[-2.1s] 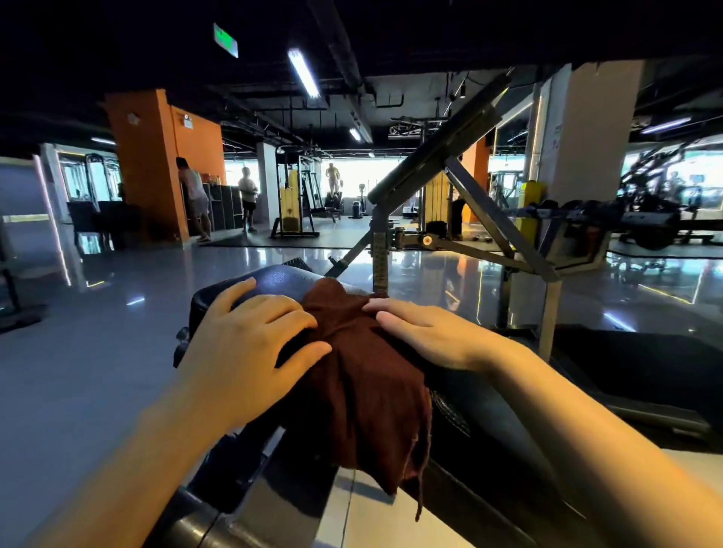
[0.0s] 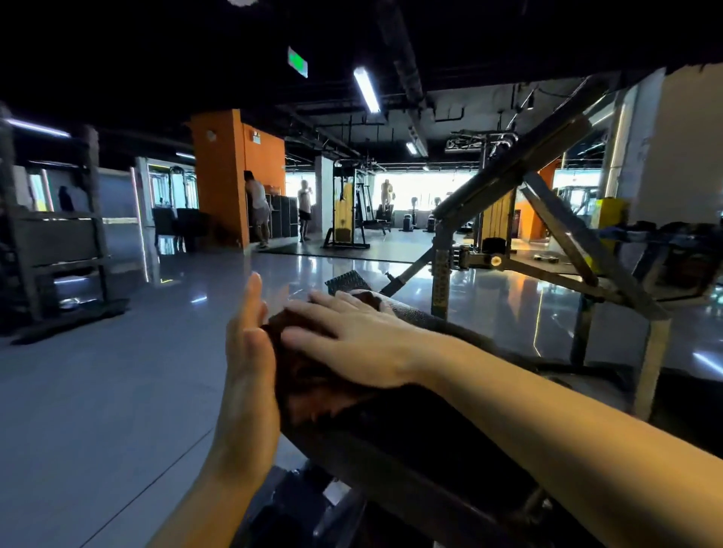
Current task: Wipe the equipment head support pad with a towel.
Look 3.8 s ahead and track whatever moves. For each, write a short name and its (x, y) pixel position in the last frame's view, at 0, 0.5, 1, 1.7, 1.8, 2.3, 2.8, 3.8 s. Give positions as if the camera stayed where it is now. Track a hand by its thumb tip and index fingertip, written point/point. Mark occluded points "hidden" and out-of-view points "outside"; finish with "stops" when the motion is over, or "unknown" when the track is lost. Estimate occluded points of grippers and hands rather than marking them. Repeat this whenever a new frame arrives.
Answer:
dark reddish-brown towel: (322, 379) (338, 336) (447, 375) (479, 442) (439, 401) (348, 377) (315, 384) (455, 436)
right hand: (287, 336)/(283, 295) (308, 306)/(302, 288) (432, 360)/(404, 324) (483, 441)/(441, 358) (415, 378)/(385, 332) (321, 339)/(305, 298) (306, 417)/(278, 331) (442, 477)/(446, 391)

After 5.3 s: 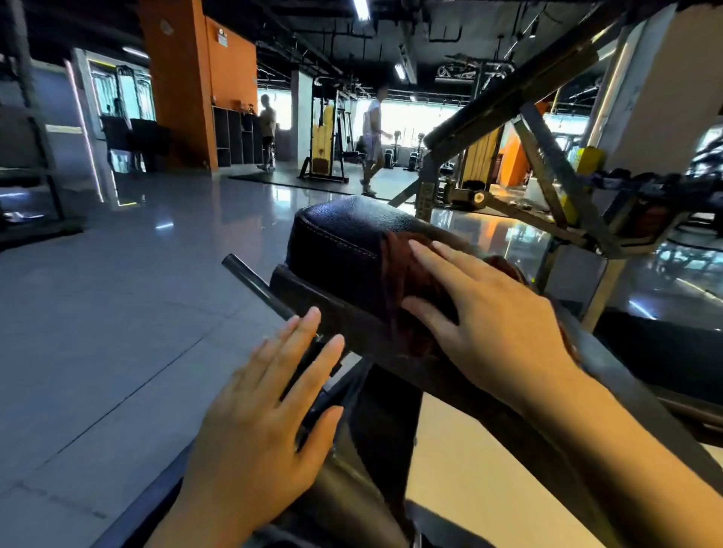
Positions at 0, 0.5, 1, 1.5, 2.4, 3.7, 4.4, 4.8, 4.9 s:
dark reddish-brown towel: (420, 288) (466, 319) (392, 278) (382, 278) (361, 263) (403, 283) (317, 238) (370, 231) (342, 243)
left hand: (334, 405)/(334, 333) (311, 418)/(315, 361) (311, 414)/(309, 356) (306, 419)/(302, 356) (298, 418)/(290, 348) (334, 240)/(330, 187) (291, 239)/(281, 186) (303, 249)/(295, 200) (294, 248)/(287, 197)
right hand: (399, 285)/(402, 221) (458, 315)/(448, 254) (372, 296)/(380, 231) (314, 314)/(304, 252) (318, 276)/(321, 216) (380, 242)/(367, 210) (300, 188)/(296, 181) (356, 194)/(362, 194) (320, 200)/(328, 189)

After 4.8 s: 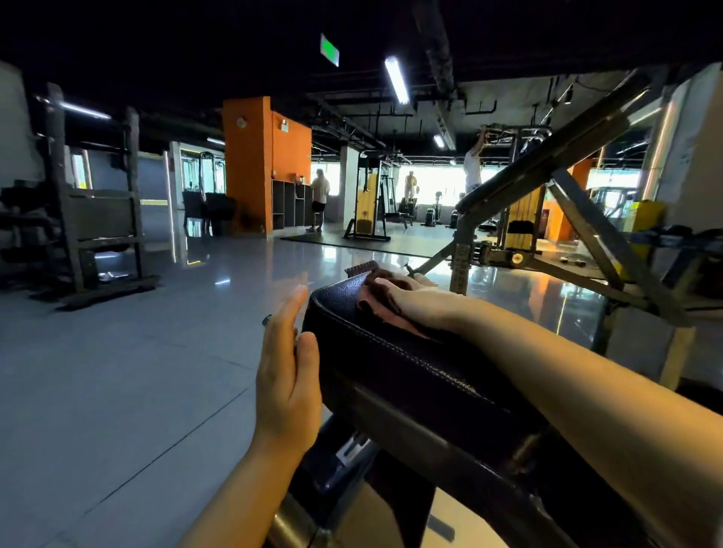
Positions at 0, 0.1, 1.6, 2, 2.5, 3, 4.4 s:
dark reddish-brown towel: (384, 305) (355, 319) (447, 361) (525, 451) (449, 367) (417, 379) (395, 289)
left hand: (308, 332)/(305, 288) (300, 331)/(298, 286) (328, 433)/(320, 370) (344, 467)/(332, 398) (336, 458)/(313, 387) (330, 429)/(326, 358) (321, 438)/(296, 367)
right hand: (368, 274)/(379, 270) (332, 283)/(346, 269) (353, 368)/(381, 315) (498, 455)/(517, 389) (355, 353)/(378, 312) (427, 406)/(425, 323) (376, 290)/(376, 276)

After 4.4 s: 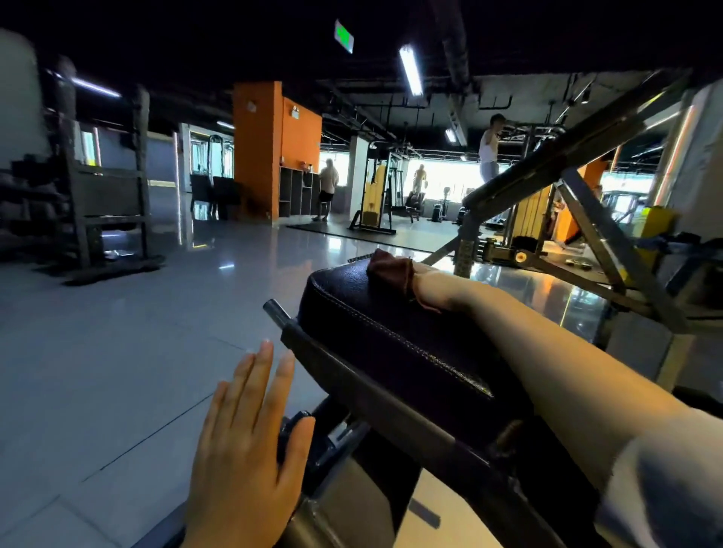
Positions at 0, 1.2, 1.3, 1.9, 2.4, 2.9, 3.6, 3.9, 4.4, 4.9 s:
dark reddish-brown towel: (393, 277) (371, 316) (367, 322) (361, 326) (455, 315) (432, 374) (378, 347) (491, 441) (348, 330) (523, 464)
left hand: (311, 412)/(291, 344) (305, 466)/(296, 390) (301, 467)/(295, 391) (303, 451)/(290, 387) (303, 458)/(292, 391) (303, 460)/(293, 394) (305, 461)/(294, 393) (304, 461)/(291, 390) (314, 476)/(317, 406) (316, 458)/(315, 399)
right hand: (374, 276)/(376, 264) (308, 315)/(318, 258) (323, 328)/(318, 263) (308, 319)/(298, 255) (437, 295)/(442, 299) (373, 373)/(365, 291) (341, 341)/(347, 276) (440, 439)/(441, 361) (312, 321)/(317, 266) (512, 453)/(526, 380)

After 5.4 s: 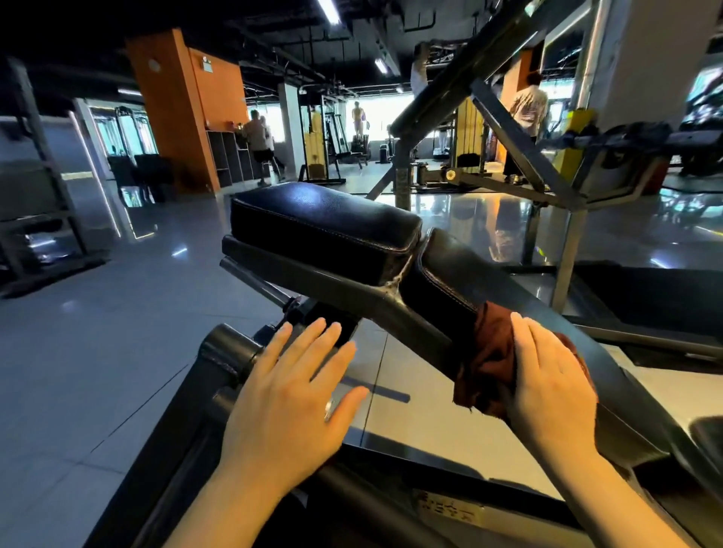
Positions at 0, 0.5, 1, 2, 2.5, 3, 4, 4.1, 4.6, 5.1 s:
dark reddish-brown towel: (503, 362) (454, 324) (560, 399) (706, 477) (686, 415) (714, 541) hidden hidden hidden hidden
left hand: (358, 390)/(347, 351) (374, 470)/(366, 433) (457, 491)/(412, 455) outside/(671, 473) outside/(718, 393) (668, 457)/(678, 441) unknown
right hand: (490, 372)/(516, 320) (437, 333)/(461, 275) (530, 405)/(548, 346) (722, 480)/(682, 448) (696, 430)/(679, 376) outside/(645, 474) unknown

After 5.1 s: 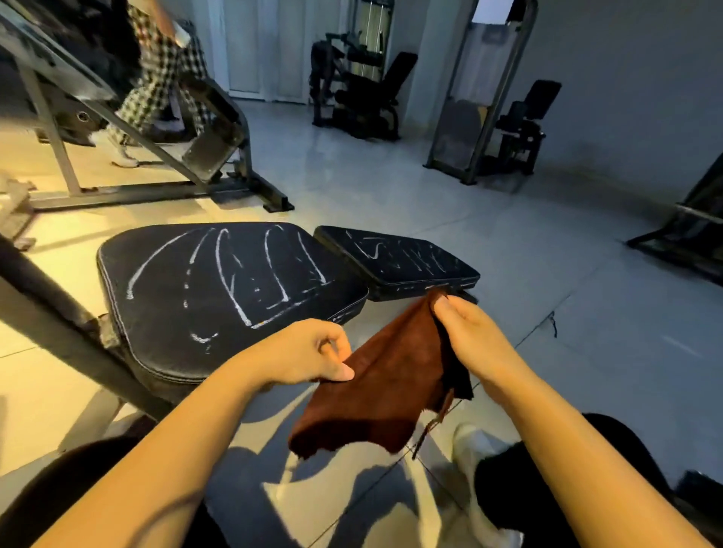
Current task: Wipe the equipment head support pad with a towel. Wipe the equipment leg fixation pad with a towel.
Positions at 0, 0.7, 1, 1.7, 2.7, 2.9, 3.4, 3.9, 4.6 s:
dark reddish-brown towel: (384, 382) (421, 375) (419, 403) (408, 365) (407, 393) (398, 390) (336, 420) (306, 378) (210, 370)
left hand: (348, 378)/(337, 367) (389, 346)/(386, 342) (427, 364)/(417, 351) (394, 358)/(388, 358) (374, 391)/(364, 388) (360, 390)/(349, 391) (288, 396)/(280, 394) (274, 382)/(277, 353) (148, 353)/(132, 339)
right hand: (432, 291)/(421, 321) (463, 313)/(449, 320) (429, 338)/(415, 328) (431, 319)/(419, 308) (447, 329)/(455, 332) (443, 330)/(444, 325) (388, 363)/(391, 364) (352, 330)/(350, 328) (184, 322)/(179, 296)

